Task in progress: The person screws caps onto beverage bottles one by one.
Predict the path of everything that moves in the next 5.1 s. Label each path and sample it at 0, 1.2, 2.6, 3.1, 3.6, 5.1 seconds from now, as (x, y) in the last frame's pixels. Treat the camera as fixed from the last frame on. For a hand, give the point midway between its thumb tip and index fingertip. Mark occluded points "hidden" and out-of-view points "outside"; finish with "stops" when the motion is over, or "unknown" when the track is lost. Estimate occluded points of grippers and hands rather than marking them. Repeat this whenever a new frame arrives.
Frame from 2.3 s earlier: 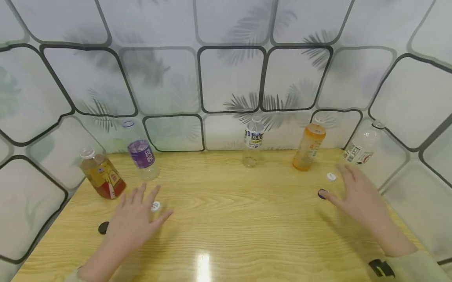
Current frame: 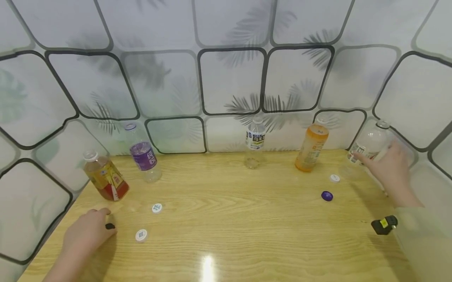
clear plastic bottle with white label: (365, 150) (364, 149) (360, 142) (339, 139) (304, 144) (247, 185)
right hand: (374, 146) (365, 145) (359, 140) (337, 137) (301, 139) (241, 179)

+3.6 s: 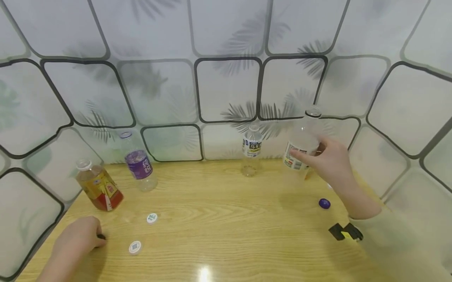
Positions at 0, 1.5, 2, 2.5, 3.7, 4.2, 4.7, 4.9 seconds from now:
clear plastic bottle with white label: (300, 150) (244, 193) (240, 198) stops
black bottle cap: hidden (101, 236) hidden hidden (169, 173) (189, 164) (212, 160) (219, 158)
right hand: (297, 145) (238, 186) (235, 191) stops

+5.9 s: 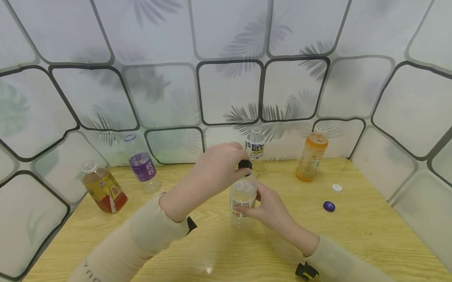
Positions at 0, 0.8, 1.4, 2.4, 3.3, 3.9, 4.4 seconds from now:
left hand: (248, 171) (251, 168) (251, 170) (252, 159) (253, 170) (253, 160) (252, 165)

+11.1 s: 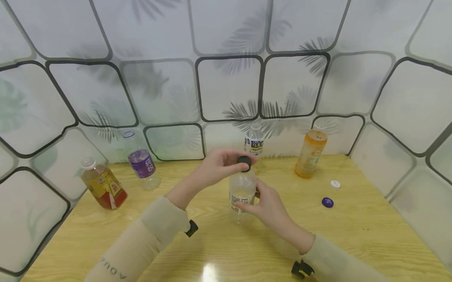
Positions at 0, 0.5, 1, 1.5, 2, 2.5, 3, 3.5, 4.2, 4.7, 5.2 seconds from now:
clear plastic bottle with white label: (242, 196) (242, 196) (242, 196) (242, 196) (243, 196) (242, 196) (242, 195) (242, 195) (245, 195) (259, 188) (272, 181)
black bottle cap: (244, 162) (243, 162) (244, 163) (244, 163) (245, 163) (244, 162) (244, 163) (244, 163) (249, 162) (264, 156) (277, 150)
left hand: (251, 163) (252, 164) (250, 153) (251, 164) (251, 164) (249, 164) (245, 173) (239, 188) (241, 190) (255, 184) (269, 178)
right hand: (238, 191) (237, 191) (237, 191) (238, 191) (238, 190) (237, 190) (237, 191) (237, 190) (242, 193) (256, 187) (269, 180)

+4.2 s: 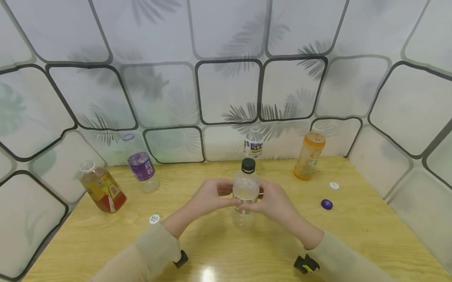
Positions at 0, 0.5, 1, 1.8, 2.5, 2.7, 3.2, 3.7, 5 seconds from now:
clear plastic bottle with white label: (245, 197) (259, 190) (272, 183) (284, 179) stops
black bottle cap: (249, 164) (263, 158) (277, 152) (291, 150) (294, 147) stops
left hand: (241, 192) (255, 186) (268, 180) (281, 176) (283, 174) (284, 174) (284, 174) (283, 175) (223, 186)
right hand: (241, 195) (256, 189) (268, 182) (280, 178) (282, 175) (283, 175) (283, 176) (282, 181) (304, 190)

